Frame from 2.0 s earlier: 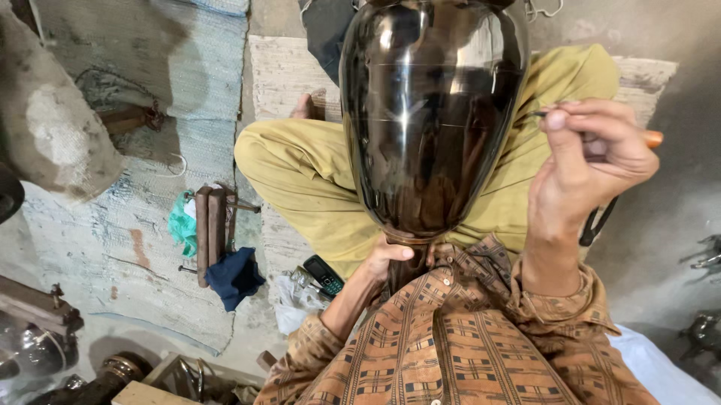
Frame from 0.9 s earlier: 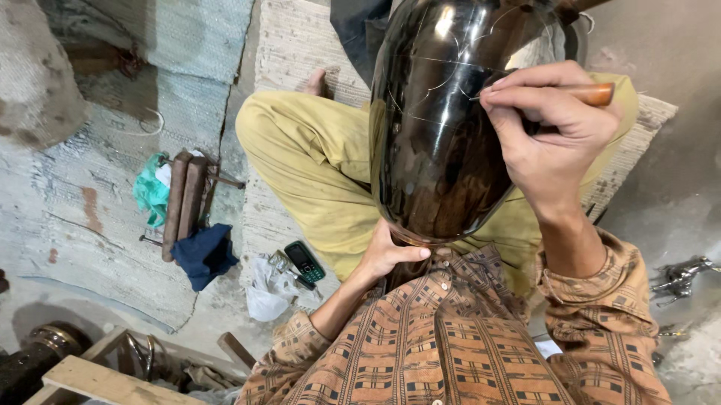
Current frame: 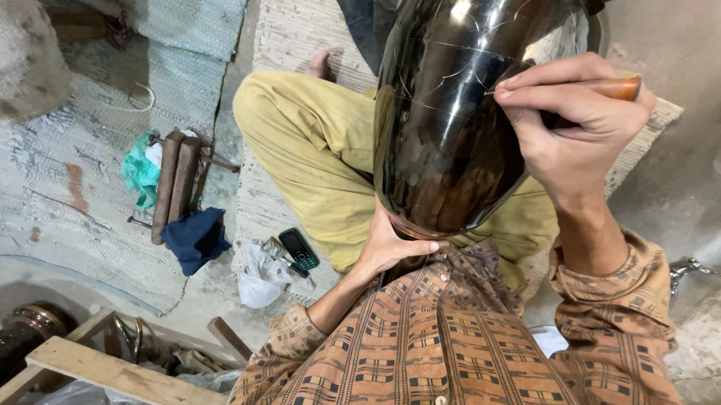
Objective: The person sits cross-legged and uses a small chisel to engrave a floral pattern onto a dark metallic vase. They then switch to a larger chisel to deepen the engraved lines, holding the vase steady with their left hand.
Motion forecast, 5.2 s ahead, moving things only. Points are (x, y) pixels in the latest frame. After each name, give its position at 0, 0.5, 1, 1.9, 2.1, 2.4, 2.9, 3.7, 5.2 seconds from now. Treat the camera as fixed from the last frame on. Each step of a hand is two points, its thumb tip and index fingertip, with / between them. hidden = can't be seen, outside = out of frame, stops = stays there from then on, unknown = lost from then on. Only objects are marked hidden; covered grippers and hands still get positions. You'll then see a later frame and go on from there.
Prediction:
dark glossy metal vase: (467, 99) (468, 101) (466, 102) (467, 103) (466, 103) (466, 104) (466, 109) (461, 111) (457, 117)
small chisel with orange handle: (566, 90) (566, 91) (561, 90) (570, 108) (572, 115) (573, 120) (588, 147) stops
left hand: (435, 246)/(402, 178) (435, 247)/(402, 179) (431, 247)/(402, 181) (429, 245)/(401, 186) (428, 245)/(401, 185) (429, 245)/(404, 186) (430, 249)/(410, 192) (428, 248)/(415, 197) (430, 250)/(415, 201)
right hand: (505, 90)/(503, 97) (508, 93)/(504, 103) (500, 90)/(500, 105) (516, 112)/(513, 121) (516, 117)/(517, 125) (519, 122)/(521, 131) (551, 125)/(559, 134) (561, 127)/(577, 127) (552, 122)/(562, 131)

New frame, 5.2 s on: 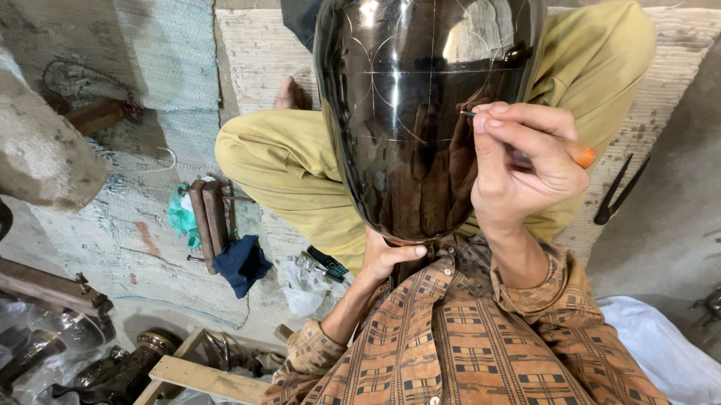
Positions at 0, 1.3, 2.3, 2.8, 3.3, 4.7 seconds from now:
small chisel with orange handle: (527, 135) (512, 151) (499, 158) (605, 134) (482, 105) (479, 105)
left hand: (422, 251)/(405, 199) (425, 249)/(405, 197) (425, 246)/(398, 195) (398, 249)/(430, 221) (407, 246)/(402, 202) (418, 250)/(407, 200)
right hand: (478, 116)/(490, 124) (460, 128)/(469, 138) (448, 144)/(451, 157) (557, 122)/(576, 124) (427, 112)/(429, 118) (428, 113)/(425, 128)

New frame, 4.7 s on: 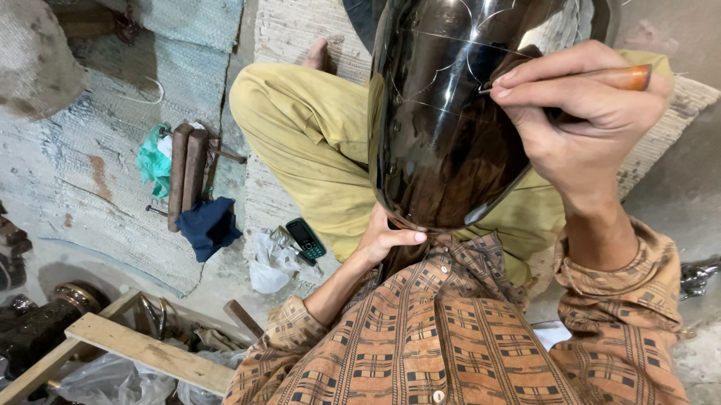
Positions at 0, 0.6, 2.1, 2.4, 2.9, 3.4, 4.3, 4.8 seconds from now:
small chisel with orange handle: (567, 84) (572, 83) (615, 104) (600, 131) (601, 128) (599, 126) (593, 136) (588, 141)
right hand: (505, 84)/(503, 97) (508, 85)/(508, 99) (554, 98)/(563, 103) (557, 108)/(571, 114) (560, 103)/(573, 111) (555, 102)/(567, 113) (552, 111)/(563, 122) (544, 114)/(557, 128)

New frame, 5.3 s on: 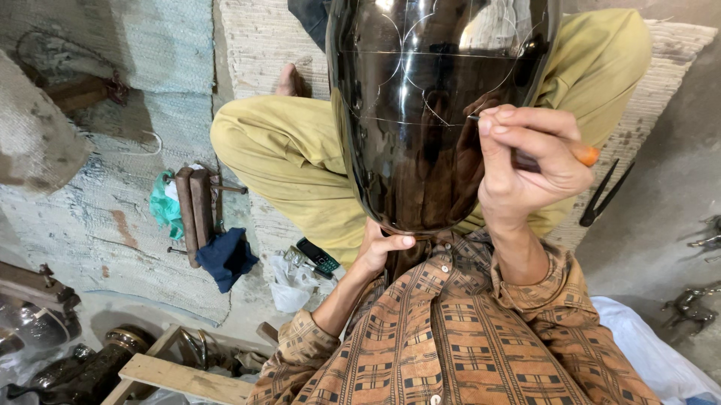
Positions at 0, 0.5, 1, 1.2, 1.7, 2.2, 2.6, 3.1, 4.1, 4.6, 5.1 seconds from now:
small chisel with orange handle: (533, 136) (517, 146) (525, 139) (611, 129) (648, 144) (556, 111) (503, 79) (507, 84) (507, 85) (511, 92) (521, 100)
left hand: (409, 241)/(407, 197) (409, 242)/(407, 199) (408, 240)/(403, 194) (408, 241)/(408, 198) (390, 239)/(431, 217) (385, 232)/(417, 209) (399, 237)/(413, 212) (401, 237)/(412, 209) (419, 243)/(409, 205) stops
right hand: (484, 116)/(495, 128) (460, 126)/(472, 137) (477, 125)/(486, 137) (566, 115)/(578, 128) (600, 124)/(621, 137) (501, 107)/(510, 112) (444, 83)/(445, 93) (447, 90)/(448, 98) (456, 98)/(451, 113) (459, 103)/(455, 118) (476, 112)/(470, 127)

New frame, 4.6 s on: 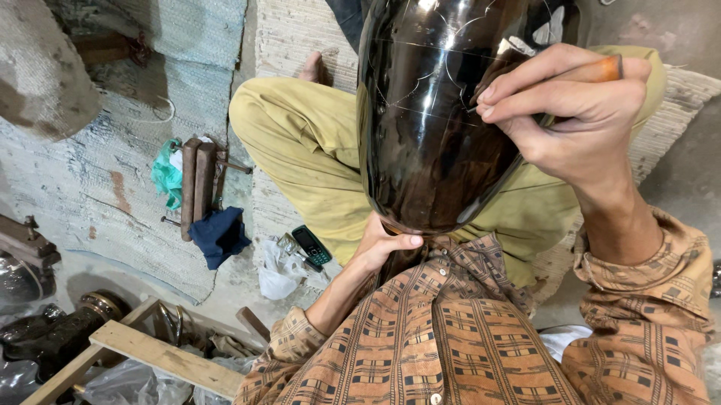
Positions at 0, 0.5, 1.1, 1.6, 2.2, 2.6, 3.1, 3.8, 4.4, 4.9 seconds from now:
small chisel with orange handle: (548, 88) (555, 98) (609, 102) (585, 126) (586, 127) (585, 127) (579, 134) (576, 138) (566, 143) (551, 149)
right hand: (494, 95)/(490, 107) (508, 106)/(502, 118) (553, 90)/(558, 101) (543, 105)/(557, 110) (543, 105)/(556, 114) (544, 104)/(557, 114) (538, 110)/(550, 118) (533, 114)/(545, 127) (519, 118)/(530, 131) (501, 123)/(511, 137)

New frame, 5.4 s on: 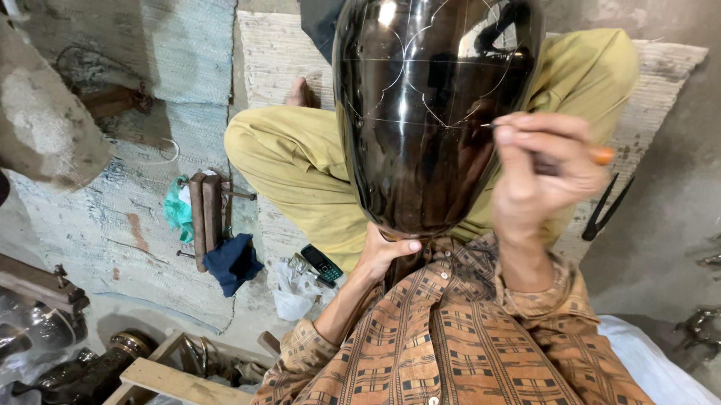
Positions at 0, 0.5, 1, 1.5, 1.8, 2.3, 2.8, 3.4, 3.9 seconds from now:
dark glossy metal vase: (431, 102) (431, 103) (438, 106) (429, 101) (431, 102) (426, 107) (438, 139) (433, 151) (410, 134)
small chisel with orange handle: (550, 141) (619, 141) (596, 139) (553, 189) (561, 203) (656, 215) (649, 207) (662, 178) (490, 118)
left hand: (417, 247)/(411, 209) (399, 243)/(427, 223) (385, 239)/(433, 224) (383, 236)/(417, 208) (383, 231)/(413, 207) (383, 229)/(379, 182) (421, 200)/(337, 132) (450, 194)/(368, 121) (449, 188)/(360, 104)
right hand: (501, 128)/(511, 139) (574, 126)/(593, 137) (549, 131)/(567, 136) (523, 185)/(531, 174) (531, 198)/(541, 179) (630, 201)/(645, 185) (635, 201)/(635, 194) (604, 173)/(622, 171) (440, 128)/(440, 133)

